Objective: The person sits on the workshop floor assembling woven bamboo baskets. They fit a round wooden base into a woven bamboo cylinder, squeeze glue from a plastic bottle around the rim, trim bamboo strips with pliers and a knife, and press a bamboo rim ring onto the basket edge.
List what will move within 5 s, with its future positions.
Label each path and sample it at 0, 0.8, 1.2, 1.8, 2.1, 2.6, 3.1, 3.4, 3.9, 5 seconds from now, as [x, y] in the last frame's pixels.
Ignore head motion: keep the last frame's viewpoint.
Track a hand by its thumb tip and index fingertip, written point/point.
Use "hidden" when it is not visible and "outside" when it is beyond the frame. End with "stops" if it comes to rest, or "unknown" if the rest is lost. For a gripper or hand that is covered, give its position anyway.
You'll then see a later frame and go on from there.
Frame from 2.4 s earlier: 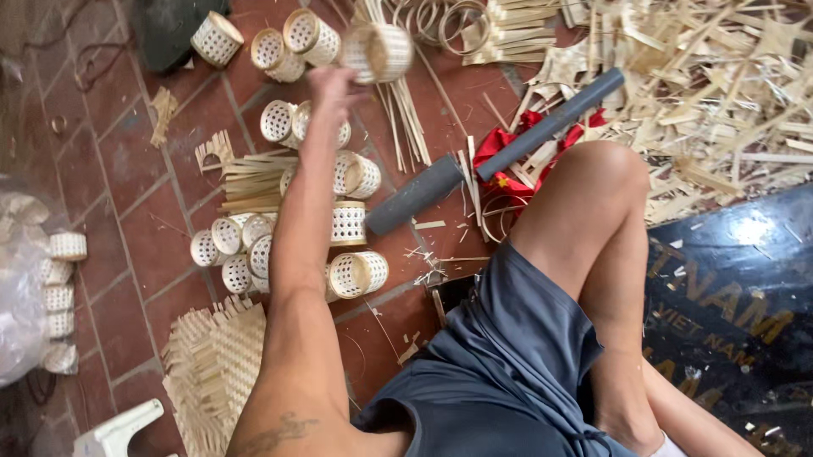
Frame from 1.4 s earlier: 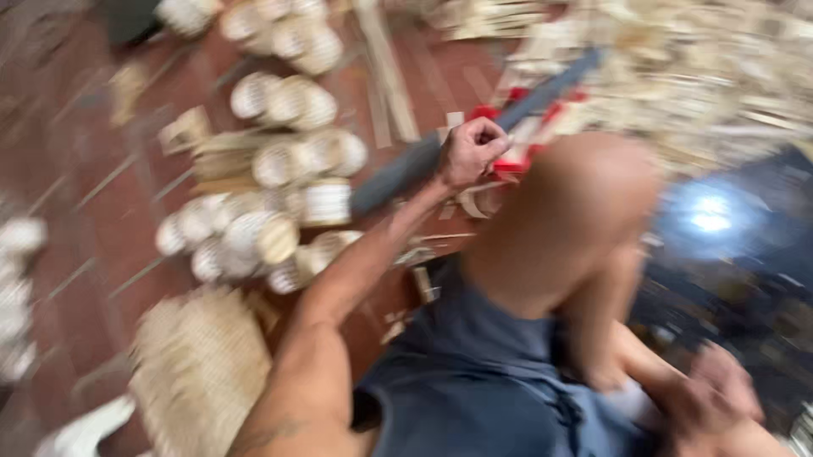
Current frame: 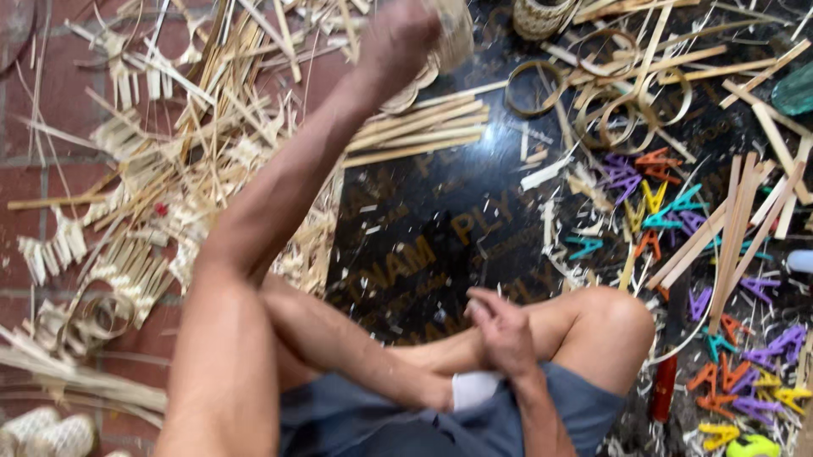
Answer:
open woven bamboo cylinder: [447, 30] [429, 289] [427, 295] [434, 294] [418, 304] [405, 327] [405, 302] [427, 297] [434, 302] [432, 310]
left hand: [436, 28]/[434, 31] [411, 273]/[419, 278] [409, 282]/[413, 281] [419, 266]/[419, 260] [393, 299]/[391, 275] [387, 327]/[356, 302] [385, 305]/[370, 270] [416, 318]/[394, 260] [391, 304]/[405, 267] [406, 303]/[410, 301]
right hand: [474, 307]/[470, 291] [454, 283]/[449, 283] [450, 287]/[449, 288] [456, 278]/[458, 267] [435, 306]/[444, 283] [432, 344]/[439, 317] [417, 343]/[436, 316] [450, 302]/[462, 283] [437, 317]/[459, 278] [456, 299]/[456, 297]

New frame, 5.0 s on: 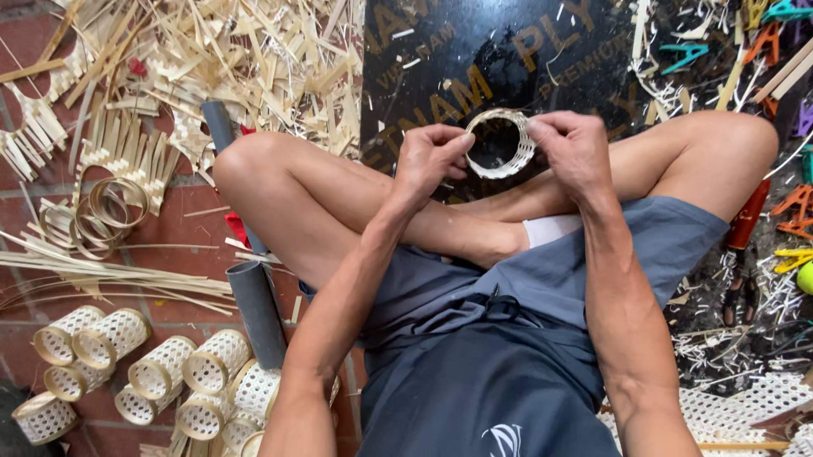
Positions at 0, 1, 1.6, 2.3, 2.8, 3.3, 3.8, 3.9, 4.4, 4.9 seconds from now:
open woven bamboo cylinder: [499, 143] [513, 113] [517, 117] [513, 110] [495, 110] [502, 125] [501, 127] stops
left hand: [470, 135]/[472, 137] [477, 147]/[471, 114] [475, 154]/[474, 109] [458, 136]/[467, 128] [449, 108]/[442, 91] [489, 107]/[477, 86] [486, 99]/[492, 83] [492, 104]/[486, 92] [476, 115]/[481, 82] [472, 122]/[487, 95]
right hand: [532, 123]/[528, 124] [578, 112]/[573, 99] [575, 117]/[577, 99] [552, 95]/[550, 86] [548, 87]/[545, 85] [515, 105]/[519, 74] [520, 100]/[519, 84] [520, 99]/[522, 78] [514, 95]/[522, 99] [515, 96]/[516, 95]

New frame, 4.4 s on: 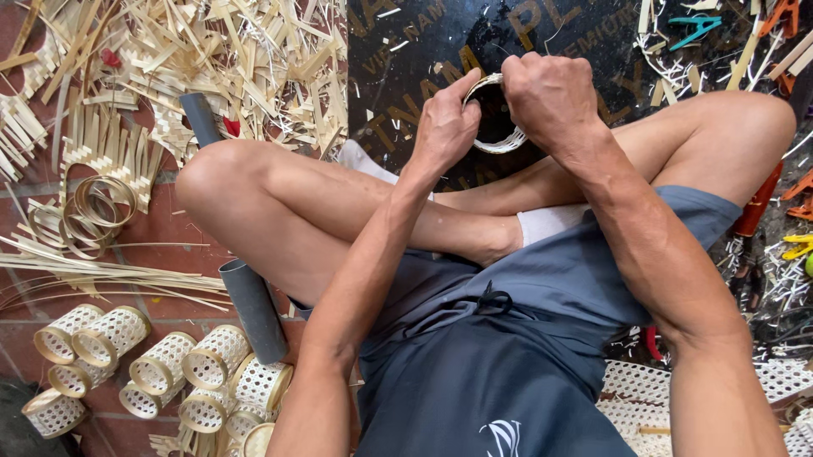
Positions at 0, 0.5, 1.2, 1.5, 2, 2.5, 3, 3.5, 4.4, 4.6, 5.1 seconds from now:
open woven bamboo cylinder: [495, 114] [501, 116] [508, 127] [506, 128] [503, 129] [500, 132] [498, 131] [495, 123] stops
long gray plastic pipe: [211, 152] [211, 152] [211, 152] [211, 152] [211, 152] [211, 152] [211, 152] [211, 152] [211, 152] [206, 143] [138, 129]
left hand: [471, 99]/[476, 62] [468, 105]/[483, 76] [476, 104]/[493, 69] [488, 106]/[489, 92] [484, 110]/[482, 102] [476, 111]/[477, 105] [470, 144]/[474, 117] [435, 163]/[424, 126] [208, 172]/[193, 167] [246, 162]/[215, 148] [173, 134]/[172, 133]
right hand: [512, 75]/[520, 80] [513, 76]/[514, 76] [508, 92]/[497, 83] [524, 101]/[521, 90] [513, 115]/[519, 83] [522, 95]/[521, 99] [533, 133]/[532, 123] [556, 136]/[553, 124] outside outside outside

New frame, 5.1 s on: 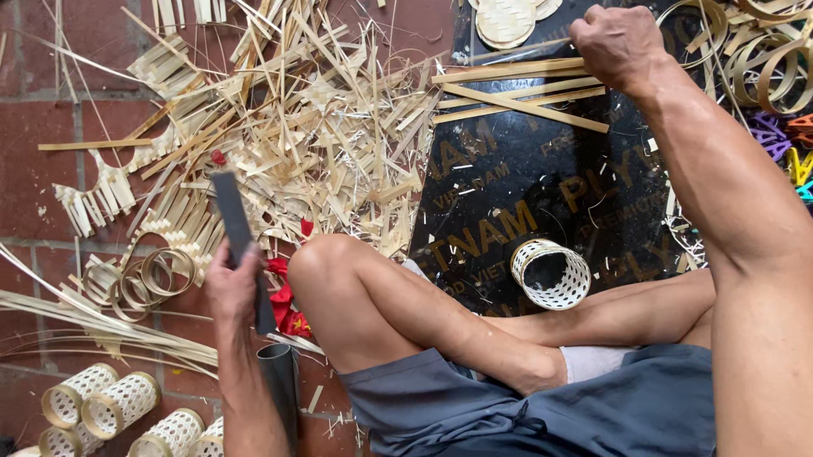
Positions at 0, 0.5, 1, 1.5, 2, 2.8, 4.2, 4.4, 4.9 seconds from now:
long gray plastic pipe: [244, 251] [374, 166] [518, 260] [462, 185] [457, 216] stops
thin bamboo strip: [559, 44] [640, 126] [749, 261] [686, 269] [625, 299] [608, 255] [621, 353] [577, 311] [507, 364]
knife with red handle: [788, 387] [788, 387] [788, 387] [788, 387] [788, 387] outside [754, 414] [721, 394] [611, 443]
left hand: [256, 242]/[252, 239] [379, 162]/[384, 159] [518, 267]/[511, 218] [456, 201]/[454, 165] [552, 362]/[559, 368] [537, 336]/[551, 332] [355, 264]/[348, 235] [266, 260]/[247, 237] [575, 397]/[585, 383]
right hand: [579, 32]/[583, 34] [645, 150]/[632, 142] [686, 267]/[684, 256] [635, 278]/[624, 283] [713, 315]/[696, 311] outside outside/[794, 399] [754, 369]/[753, 371] [607, 406]/[581, 393]

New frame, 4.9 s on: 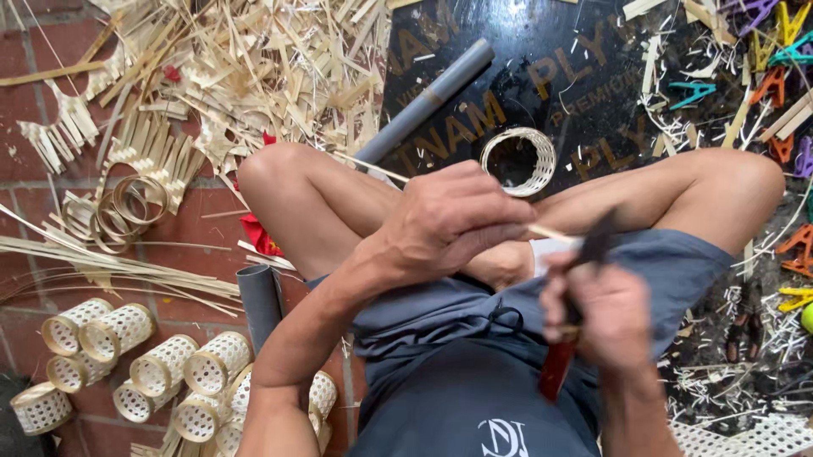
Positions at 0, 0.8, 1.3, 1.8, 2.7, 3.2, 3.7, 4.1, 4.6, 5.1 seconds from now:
thin bamboo strip: [451, 203] [468, 171] [357, 164] [288, 152] [279, 251] [331, 165] [311, 178] [318, 199] [312, 272] [333, 225]
knife with red handle: [575, 305] [501, 287] [399, 241] [348, 151] [376, 197] [381, 208] [382, 148] [331, 131] [349, 201] [446, 259]
left hand: [521, 228]/[529, 209] [398, 255]/[407, 268] [318, 260]/[331, 270] [283, 235]/[300, 221] [275, 207]/[282, 201] [301, 225]/[321, 240] [298, 238]/[316, 224] [305, 260]/[322, 242] [308, 240]/[326, 224] [329, 236]/[342, 213]
right hand: [568, 261]/[545, 258] [472, 262]/[450, 227] [363, 238]/[340, 216] [280, 125]/[265, 103] [320, 162]/[303, 165] [337, 209]/[323, 203] [328, 116]/[316, 101] [297, 125]/[289, 129] [323, 183]/[299, 167] [420, 254]/[419, 192]

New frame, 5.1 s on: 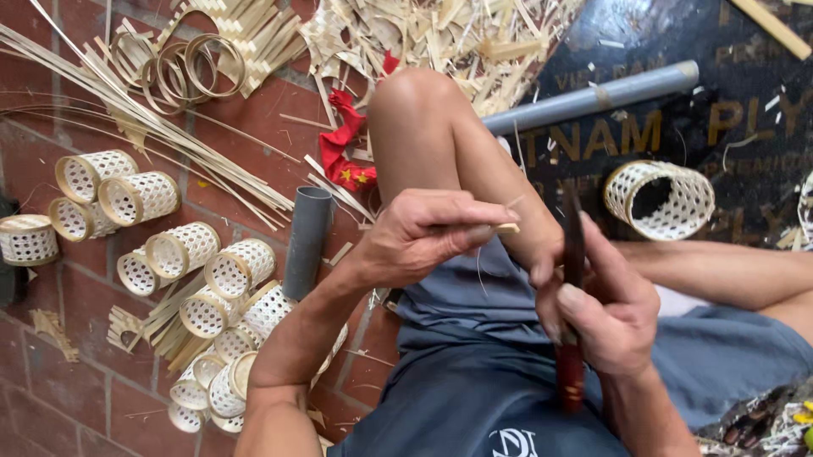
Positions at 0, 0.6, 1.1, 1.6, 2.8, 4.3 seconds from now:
long gray plastic pipe: [589, 100] [589, 100] [589, 100] [589, 100] [589, 100] [556, 43]
thin bamboo strip: [489, 227] [464, 254] [451, 256] [424, 261] [516, 173] [801, 234]
knife with red handle: [572, 298] [579, 355] [555, 365] [539, 323] [777, 423] outside
left hand: [482, 238]/[505, 218] [522, 300]/[536, 289] [519, 339]/[519, 315] [319, 339]/[339, 284] [521, 150]/[546, 139] [564, 51]/outside
right hand: [566, 292]/[576, 219] [612, 349]/[531, 318] [567, 371]/[520, 339] [581, 285]/[541, 316] outside outside

